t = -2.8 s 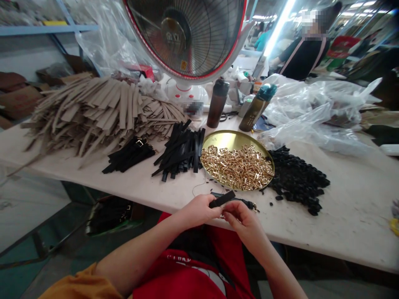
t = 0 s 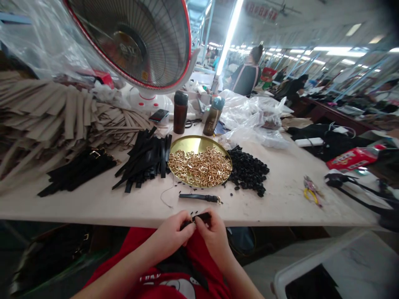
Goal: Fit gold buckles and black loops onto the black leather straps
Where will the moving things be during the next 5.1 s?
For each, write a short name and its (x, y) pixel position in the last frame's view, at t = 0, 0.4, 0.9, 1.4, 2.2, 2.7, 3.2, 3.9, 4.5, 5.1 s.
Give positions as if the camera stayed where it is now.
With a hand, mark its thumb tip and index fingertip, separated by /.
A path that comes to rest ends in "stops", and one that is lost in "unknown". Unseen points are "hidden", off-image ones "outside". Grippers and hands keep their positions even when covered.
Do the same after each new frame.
black leather strap: (198, 218) (200, 214) (198, 206) (198, 201) (184, 208) (188, 211) (187, 225) (184, 233) (186, 242) (189, 248)
gold buckle: (192, 218) (193, 212) (196, 207) hidden hidden (192, 213) (190, 219) (204, 229) (204, 241) (207, 246)
small black loop: hidden hidden (242, 182) (216, 194) (198, 203) (198, 209) (195, 227) (193, 231) (191, 242) (194, 247)
left hand: (195, 225)/(190, 231) (199, 217)/(196, 217) (198, 211)/(196, 217) (200, 206)/(201, 210) (188, 210)/(191, 213) (193, 216)/(196, 208) (190, 226)/(191, 219) (189, 239)/(189, 234) (188, 241)/(188, 241) (191, 254)/(192, 248)
right hand: (197, 218)/(199, 223) (202, 222)/(198, 224) (243, 184)/(241, 180) (220, 192)/(215, 186) (200, 204)/(201, 205) (199, 208)/(199, 208) (199, 220)/(194, 219) (195, 228)/(198, 224) (194, 238)/(195, 241) (199, 238)/(200, 242)

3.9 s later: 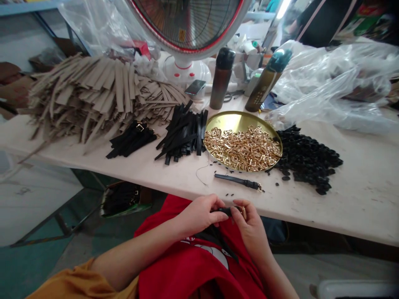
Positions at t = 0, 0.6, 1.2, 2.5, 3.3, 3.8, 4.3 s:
black leather strap: (224, 212) (223, 220) (226, 225) (248, 207) (234, 180) stops
gold buckle: (243, 212) (240, 223) (243, 228) hidden (256, 186) stops
small black loop: (231, 212) (226, 221) (230, 225) (250, 207) (250, 185) stops
left hand: (227, 218)/(225, 213) (224, 219)/(222, 218) (227, 231)/(227, 225) (248, 207)/(242, 208) (190, 144)/(189, 143) (234, 178)/(229, 179) (231, 181)/(229, 178)
right hand: (232, 208)/(235, 206) (229, 217)/(230, 220) (235, 219)/(235, 222) (256, 202)/(246, 194) (268, 190)/(268, 185) (290, 176)/(290, 174) (287, 186)/(286, 182)

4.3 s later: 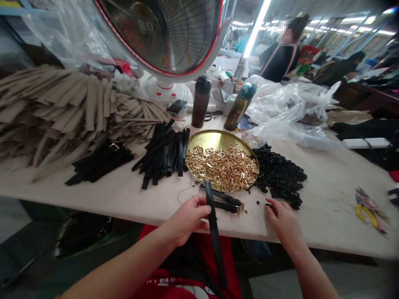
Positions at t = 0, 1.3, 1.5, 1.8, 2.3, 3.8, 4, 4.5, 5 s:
black leather strap: (215, 233) (197, 246) (203, 257) (207, 256) (196, 260) (216, 250) (218, 244) (222, 240) (222, 238)
small black loop: (269, 205) (240, 249) (236, 247) (228, 245) (229, 243) (223, 247) (225, 244) (230, 238) (229, 238)
left hand: (214, 211)/(211, 206) (169, 227)/(170, 223) (179, 255)/(184, 250) (206, 267)/(206, 271) (207, 258)/(209, 261) (215, 255)/(213, 270) (217, 249)/(216, 262) (225, 242)/(228, 256) (224, 241)/(227, 254)
right hand: (268, 207)/(266, 201) (233, 247)/(242, 254) (228, 248)/(239, 254) (228, 243)/(233, 249) (231, 238)/(225, 235) (229, 246)/(223, 248) (231, 244)/(228, 248) (233, 239)/(233, 238) (232, 240)/(231, 236)

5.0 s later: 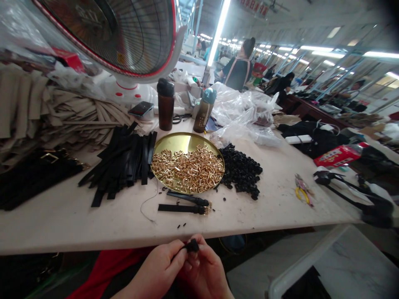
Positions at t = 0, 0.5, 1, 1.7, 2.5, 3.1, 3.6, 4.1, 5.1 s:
black leather strap: (186, 248) (186, 243) (182, 248) (181, 226) (179, 234) (163, 219) (156, 223) (155, 227) (171, 241)
gold buckle: hidden hidden hidden hidden hidden hidden (193, 202) (160, 238) (166, 244)
small black loop: (194, 245) (225, 200) hidden hidden hidden hidden hidden hidden hidden
small black loop: hidden hidden (237, 177) (200, 217) (173, 237) (159, 222) hidden hidden hidden
left hand: (188, 250)/(192, 263) (184, 247)/(185, 261) (181, 251)/(179, 264) (179, 236)/(184, 243) (168, 244)/(176, 221) (160, 225)/(166, 228) (156, 234)/(160, 230) (159, 240)/(160, 234) (164, 255)/(165, 256)
right hand: (196, 247)/(196, 243) (227, 203)/(224, 201) (237, 175)/(238, 178) (204, 216)/(202, 211) (177, 238)/(176, 233) (203, 174)/(202, 175) (187, 199)/(189, 202) (159, 245)/(165, 242) (168, 251)/(168, 247)

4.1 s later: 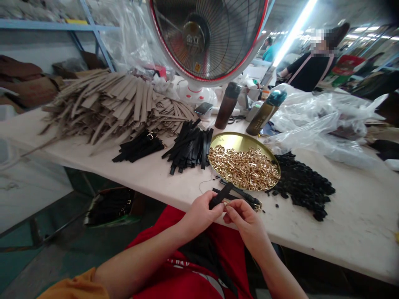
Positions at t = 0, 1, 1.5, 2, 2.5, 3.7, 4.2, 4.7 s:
black leather strap: (219, 197) (232, 211) (226, 226) (237, 223) (240, 211) (233, 227) (226, 225) (227, 229)
gold buckle: (226, 204) (226, 212) (221, 221) (229, 221) hidden (227, 228) (231, 227) (243, 231)
small black loop: hidden hidden hidden hidden (293, 186) (233, 228) (229, 232) (232, 232)
left hand: (223, 206)/(222, 204) (226, 219)/(226, 220) (225, 228)/(220, 234) (232, 226)/(226, 226) (235, 217)/(234, 222) (225, 231)/(225, 221) (226, 228)/(222, 226) (227, 237)/(227, 232)
right hand: (227, 208)/(228, 210) (229, 217)/(227, 216) (226, 230)/(226, 231) (235, 227)/(230, 230) (293, 187)/(292, 189) (247, 227)/(235, 229) (232, 229)/(228, 229) (232, 227)/(231, 227)

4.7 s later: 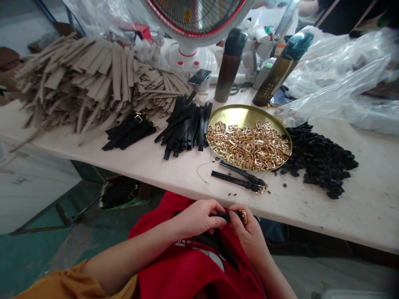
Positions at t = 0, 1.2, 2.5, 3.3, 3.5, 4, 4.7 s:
black leather strap: (224, 217) (222, 234) (235, 175) stops
black leather strap: hidden hidden hidden (219, 186) (215, 203) (219, 208) (246, 186)
gold buckle: (243, 216) (243, 238) (260, 186) stops
small black loop: (231, 217) (224, 237) (256, 183) hidden hidden hidden hidden
left hand: (225, 223)/(225, 217) (218, 238)/(218, 246) (182, 130)/(179, 128) (204, 168)/(197, 169) (216, 198)/(215, 196) (226, 192)/(230, 194) (241, 191)/(245, 198)
right hand: (231, 212)/(230, 211) (229, 234)/(227, 235) (264, 189)/(264, 184) (231, 207)/(231, 198) (208, 221)/(201, 233) (293, 179)/(293, 174) (271, 184)/(269, 179)

